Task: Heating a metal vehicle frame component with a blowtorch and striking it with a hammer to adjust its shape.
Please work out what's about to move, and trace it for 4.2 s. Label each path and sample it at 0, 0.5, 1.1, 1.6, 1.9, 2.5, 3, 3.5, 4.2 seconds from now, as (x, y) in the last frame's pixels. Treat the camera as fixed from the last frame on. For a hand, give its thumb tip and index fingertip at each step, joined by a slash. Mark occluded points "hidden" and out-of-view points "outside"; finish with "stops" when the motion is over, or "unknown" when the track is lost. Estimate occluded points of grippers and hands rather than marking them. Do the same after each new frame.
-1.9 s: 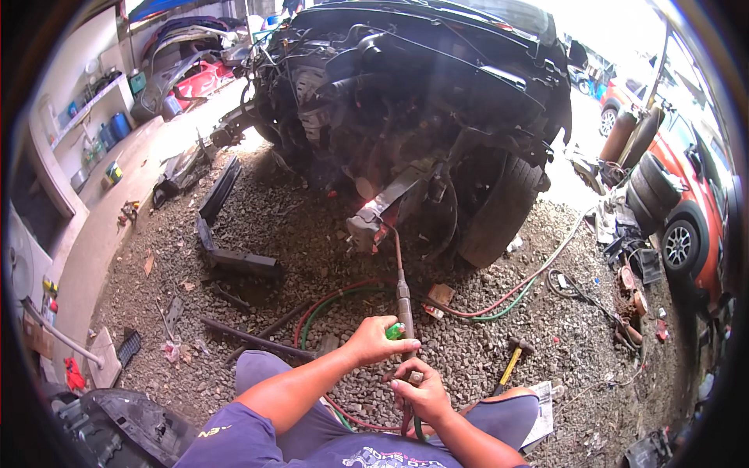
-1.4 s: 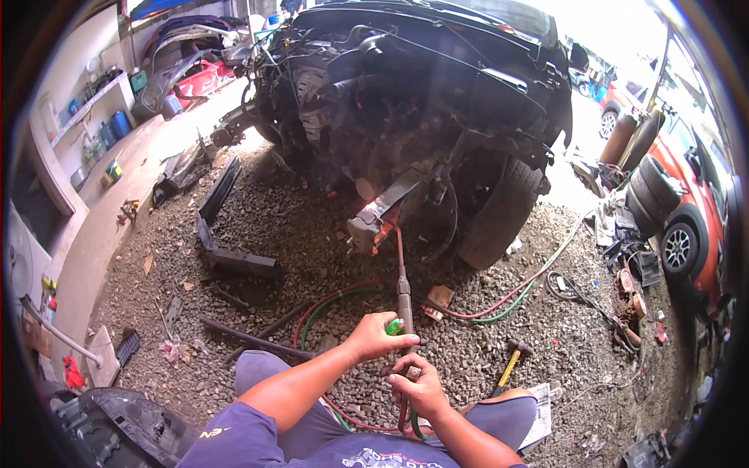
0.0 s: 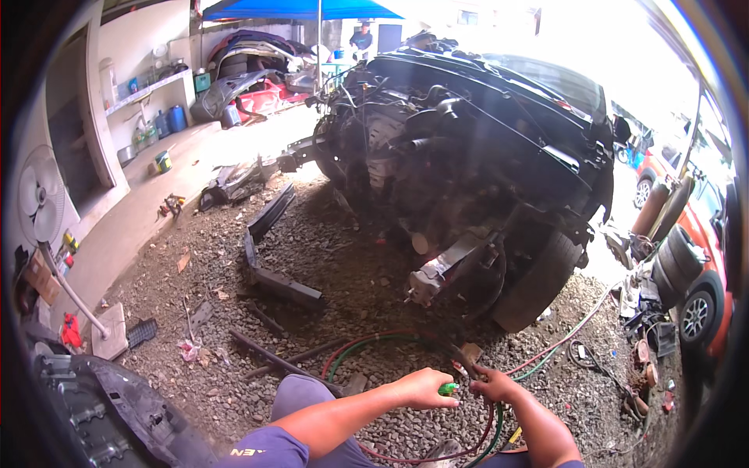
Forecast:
metal blowtorch with hoses: (466, 364) (465, 364) (456, 378) (456, 378) (456, 378) (456, 378) (456, 378) (456, 378) hidden
green lighter: (447, 388) (288, 326) (275, 431) hidden hidden hidden hidden hidden hidden
long steel chisel bar: (298, 357) (298, 357) (298, 357) (319, 349) (317, 319) (591, 392) (583, 348) (548, 364) (547, 350)
yellow-handled ball-peen hammer: (514, 436) (514, 436) (514, 436) (514, 436) (514, 436) (503, 440) (513, 432) (459, 419) (419, 378)
left hand: (454, 403)/(441, 391) (300, 337)/(294, 341) (287, 394)/(281, 385) (311, 359)/(311, 352) (308, 339)/(312, 335) (523, 422)/(519, 415) (550, 354)/(544, 350) (507, 358)/(507, 355) (504, 356)/(502, 356)
right hand: (468, 386)/(472, 365) (470, 380)/(472, 374) outside (531, 422)/(535, 423) (524, 450)/(521, 453) (492, 452)/(500, 454) (517, 430)/(518, 424) (471, 407)/(467, 407) (441, 350)/(441, 357)

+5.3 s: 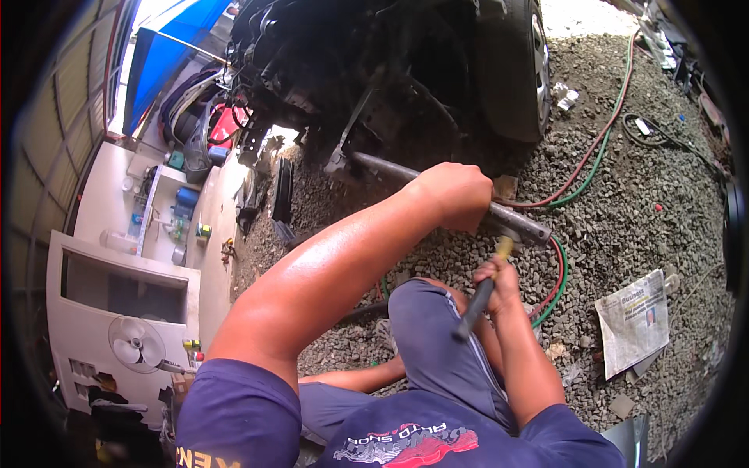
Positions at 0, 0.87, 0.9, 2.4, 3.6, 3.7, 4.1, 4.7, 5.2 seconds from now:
long steel chisel bar: (451, 194) (446, 197) (446, 198) (450, 189) (445, 183) (448, 171) (445, 189) (443, 155) (459, 197)
yellow-handled ball-peen hammer: (491, 276) (506, 283) (515, 285) (463, 266) (466, 259) (423, 249) (477, 274) (420, 261) (558, 324)
left hand: (461, 211)/(472, 208) (462, 215)/(468, 214) (460, 216)/(468, 214) (472, 211)/(476, 207) (466, 207)/(472, 202) (468, 194)/(473, 189) (464, 214)/(471, 212) (470, 165)/(476, 165) (476, 210)/(480, 207)
right hand: (490, 256)/(490, 263) (500, 260)/(501, 266) (511, 266)/(510, 270) (456, 246)/(463, 255) (459, 238)/(464, 245) (407, 232)/(417, 239) (469, 258)/(476, 266) (405, 237)/(413, 242) (551, 318)/(553, 314)

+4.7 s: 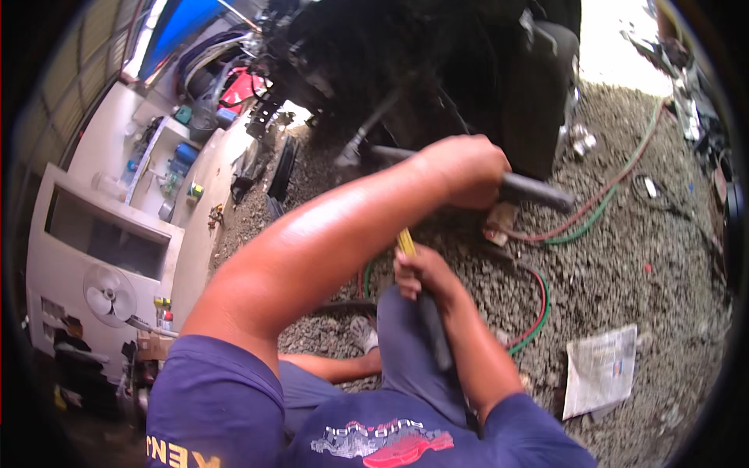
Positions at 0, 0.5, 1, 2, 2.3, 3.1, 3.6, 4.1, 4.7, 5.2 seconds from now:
long steel chisel bar: (466, 175) (468, 218) (470, 208) (485, 190) (495, 187) (475, 198) (477, 199) (450, 212) (406, 244) (392, 253)
yellow-handled ball-peen hammer: (415, 271) (531, 358) (594, 369) (639, 406) (577, 365) (627, 417) (562, 350) (560, 407) (613, 371) (505, 267)
left hand: (489, 193)/(495, 194) (481, 235)/(486, 232) (482, 222)/(485, 221) (497, 201)/(499, 203) (509, 201)/(512, 201) (492, 215)/(496, 215) (492, 216)/(496, 215) (480, 239)/(478, 237) (427, 277)/(428, 255) (395, 267)/(385, 253)
right hand: (407, 246)/(413, 252) (526, 351)/(528, 347) (603, 354)/(600, 355) (654, 393)/(645, 396) (572, 351)/(576, 345) (648, 401)/(642, 404) (556, 337)/(561, 337) (559, 390)/(563, 389) (612, 351)/(615, 352) (495, 243)/(494, 250)

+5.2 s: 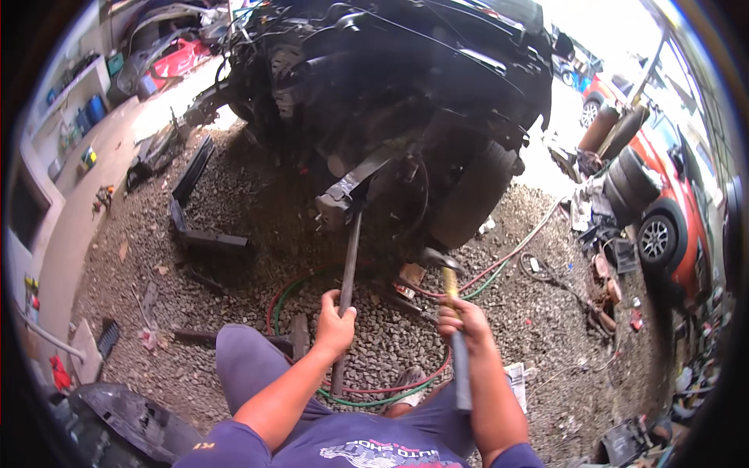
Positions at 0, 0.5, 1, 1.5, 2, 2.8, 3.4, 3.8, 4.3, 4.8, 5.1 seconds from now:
long steel chisel bar: (346, 298) (277, 275) (278, 235) (283, 219) (266, 210) (292, 196) (295, 193) (264, 195) (207, 256) (220, 309) (219, 307)
yellow-handled ball-peen hammer: (455, 316) (393, 282) (369, 248) (350, 247) (409, 310) (360, 246) (352, 236) (424, 309) (405, 294) (375, 272) (422, 311)
left hand: (350, 312)/(337, 298) (240, 320)/(230, 294) (233, 273)/(233, 246) (232, 259)/(235, 230) (219, 257)/(222, 223) (216, 238)/(234, 207) (218, 238)/(233, 206) (200, 247)/(210, 215) (183, 302)/(184, 278) (215, 350)/(213, 335) (223, 350)/(219, 335)
right hand: (448, 298)/(446, 303) (391, 266)/(391, 268) (360, 234)/(362, 233) (357, 235)/(360, 240) (410, 295)/(405, 293) (355, 232)/(358, 239) (352, 228)/(353, 229) (418, 292)/(416, 289) (400, 278)/(404, 281) (370, 252)/(369, 254) (414, 293)/(417, 294)

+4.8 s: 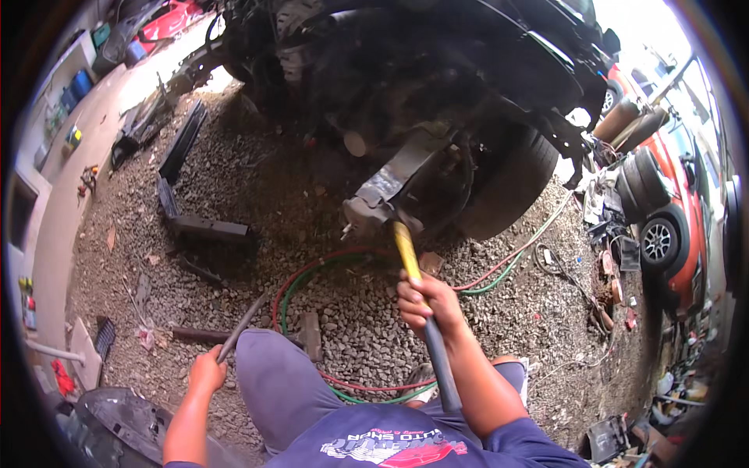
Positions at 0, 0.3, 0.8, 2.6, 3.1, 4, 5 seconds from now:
long steel chisel bar: (232, 339) (237, 334) (253, 324) hidden hidden (243, 316) (243, 316)
yellow-handled ball-peen hammer: (421, 302) (458, 330) (432, 303) (443, 388) (444, 384) (506, 214) (446, 237)
left hand: (226, 365)/(222, 346) (232, 359)/(226, 341) (248, 342)/(242, 330) outside outside (409, 382)/(397, 367) (401, 378)/(396, 358)
right hand: (417, 277)/(414, 278) (450, 308)/(455, 311) (430, 293)/(427, 295) (429, 380)/(428, 380) (432, 378)/(429, 379) (492, 223)/(515, 158) (450, 231)/(447, 176)

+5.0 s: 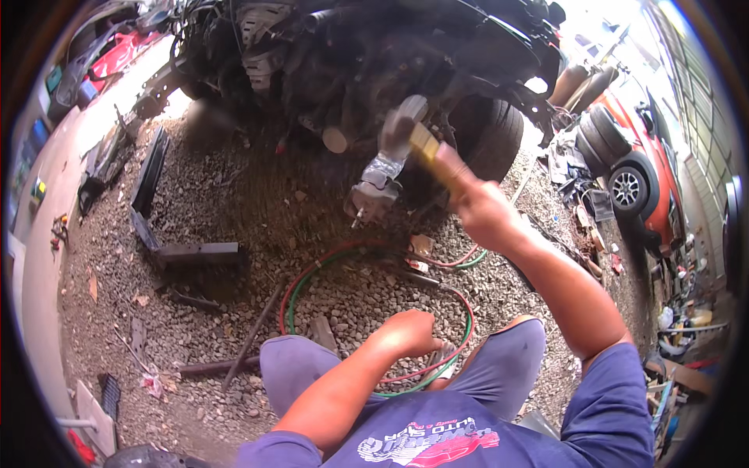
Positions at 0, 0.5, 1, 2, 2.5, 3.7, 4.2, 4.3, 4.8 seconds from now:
yellow-handled ball-peen hammer: (468, 191) (507, 151) (520, 122) (436, 63) (429, 97) (494, 105) (459, 114) (460, 138) (487, 316)
left hand: (442, 347)/(429, 331) (445, 348)/(435, 330) (435, 347)/(426, 329) (429, 342)/(421, 324) (423, 341)/(416, 322) (424, 340)/(415, 322) (423, 340)/(414, 321) (421, 341)/(412, 323) (424, 344)/(414, 329)
right hand: (470, 186)/(460, 137) (489, 150)/(502, 99) (500, 126)/(511, 78) (433, 74)/(392, 59) (440, 108)/(398, 93) (488, 120)/(460, 76) (455, 120)/(422, 93) (465, 140)/(435, 116) (475, 308)/(475, 307)

